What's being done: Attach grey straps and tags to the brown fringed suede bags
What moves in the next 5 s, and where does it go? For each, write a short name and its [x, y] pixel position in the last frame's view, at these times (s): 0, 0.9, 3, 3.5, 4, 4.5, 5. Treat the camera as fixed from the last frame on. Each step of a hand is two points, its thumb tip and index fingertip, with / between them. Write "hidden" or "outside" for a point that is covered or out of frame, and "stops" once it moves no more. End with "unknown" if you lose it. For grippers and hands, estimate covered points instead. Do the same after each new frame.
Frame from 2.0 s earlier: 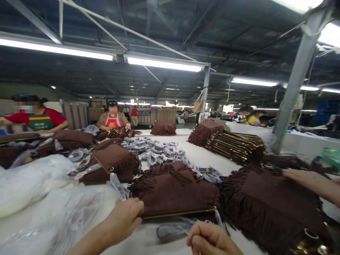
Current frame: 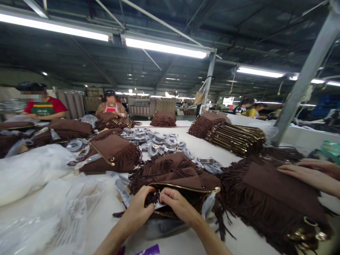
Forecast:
brown fringed suede bag: [175, 184] [176, 184] [180, 183] [180, 183] [184, 184] [182, 184] [184, 182]
coiled grey strap with gold clasps: hidden hidden [138, 185] [147, 225] [144, 230] [145, 225] [146, 227]
left hand: [150, 205]/[157, 192] [153, 199]/[155, 193] [143, 149]/[142, 156] [156, 186]/[156, 193] [155, 203]/[156, 210] [148, 192]/[150, 199] [154, 198]/[157, 200]

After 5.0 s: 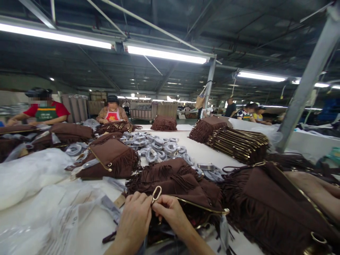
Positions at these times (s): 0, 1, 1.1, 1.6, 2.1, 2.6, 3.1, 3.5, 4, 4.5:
brown fringed suede bag: [181, 191] [178, 193] [178, 193] [178, 193] [178, 193] [178, 193] [168, 203] [169, 203] [170, 202] [172, 201]
coiled grey strap with gold clasps: [139, 241] [128, 248] [127, 248] [126, 245] [126, 248] [124, 252] [122, 253] [122, 253] [118, 244] [118, 235]
left hand: [149, 208]/[153, 210] [150, 192]/[153, 200] [149, 191]/[152, 198] [144, 191]/[149, 190] [146, 194]/[150, 195] [147, 199]/[152, 203] [145, 212]/[154, 213] [149, 222]/[151, 229] [156, 224]/[153, 238] [155, 224]/[155, 238]
right hand: [152, 206]/[156, 215] [168, 199]/[166, 194] [167, 200]/[164, 198] [164, 204]/[162, 209] [173, 202]/[176, 208] [168, 235]/[169, 248] [164, 234]/[159, 233] [166, 233]/[160, 230] [170, 232]/[164, 237] [168, 229]/[165, 236]

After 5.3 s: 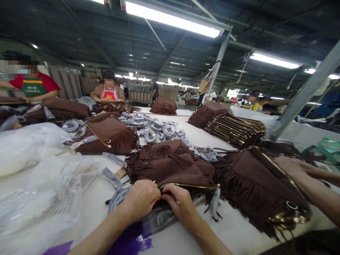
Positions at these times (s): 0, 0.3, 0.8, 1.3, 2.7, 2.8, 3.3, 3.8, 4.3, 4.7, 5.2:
left hand: [158, 196]/[154, 204] [158, 197]/[154, 205] [158, 198]/[158, 203] [157, 197]/[157, 202] [154, 196]/[156, 202] [154, 196]/[156, 202] [152, 195]/[156, 200] [152, 187]/[157, 189] [156, 184]/[153, 192] [153, 187]/[153, 185] [153, 189]/[153, 189]
right hand: [164, 196]/[162, 199] [168, 196]/[165, 200] [169, 205]/[163, 203] [168, 204]/[163, 202] [166, 201]/[167, 204] [165, 201]/[166, 206] [163, 200]/[161, 200] [167, 195]/[168, 196] [155, 177]/[153, 180] [154, 179]/[155, 183] [156, 182]/[156, 187]

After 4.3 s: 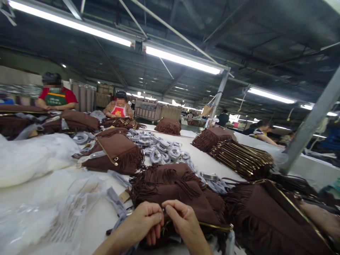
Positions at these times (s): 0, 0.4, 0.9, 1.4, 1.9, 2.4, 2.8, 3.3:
left hand: [167, 216]/[163, 225] [163, 218]/[162, 215] [163, 221]/[162, 221] [161, 225]/[161, 222] [160, 229]/[161, 227] [161, 228]/[163, 228] [159, 230]/[161, 232] [158, 229]/[160, 234]
right hand: [165, 207]/[162, 210] [165, 209]/[164, 214] [166, 213]/[165, 219] [165, 215]/[164, 222] [166, 221]/[162, 230] [168, 222]/[167, 233] [168, 225]/[166, 235] [168, 226]/[165, 236]

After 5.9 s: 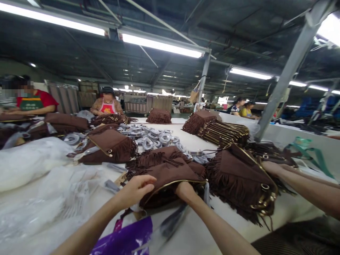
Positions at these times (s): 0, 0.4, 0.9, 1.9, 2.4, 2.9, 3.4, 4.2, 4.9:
brown fringed suede bag: [166, 178] [164, 185] [165, 182] [165, 172] [155, 152] outside stops
brown fringed suede bag: [158, 154] [158, 154] [158, 154] [158, 154] [158, 154] [158, 154] [160, 158] [159, 170] [158, 169]
left hand: [150, 186]/[156, 186] [138, 209]/[148, 198] [203, 211]/[202, 204] [126, 164]/[126, 167] [154, 155]/[153, 155] [71, 124]/[78, 130] [145, 176]/[148, 173] [150, 203]/[159, 200] [137, 192]/[143, 193]
right hand: [171, 188]/[168, 188] [198, 198]/[198, 209] [208, 192]/[208, 198] [208, 157]/[213, 167] unknown

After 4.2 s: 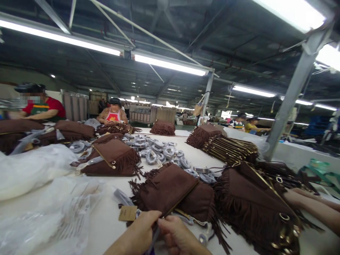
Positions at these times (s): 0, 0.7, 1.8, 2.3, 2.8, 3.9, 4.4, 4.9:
brown fringed suede bag: [166, 188] [164, 186] [158, 193] [155, 190] [158, 192] [149, 191] stops
left hand: [154, 226]/[164, 223] [140, 211]/[146, 213] [136, 191]/[135, 200] [131, 190]/[131, 198] [135, 211]/[146, 208] [141, 202]/[142, 203] stops
right hand: [154, 223]/[160, 227] [186, 202]/[185, 206] [166, 230]/[161, 228] [144, 206]/[147, 213] [148, 207]/[154, 207] [162, 184]/[158, 197] [164, 184]/[161, 196] [158, 185]/[155, 198]

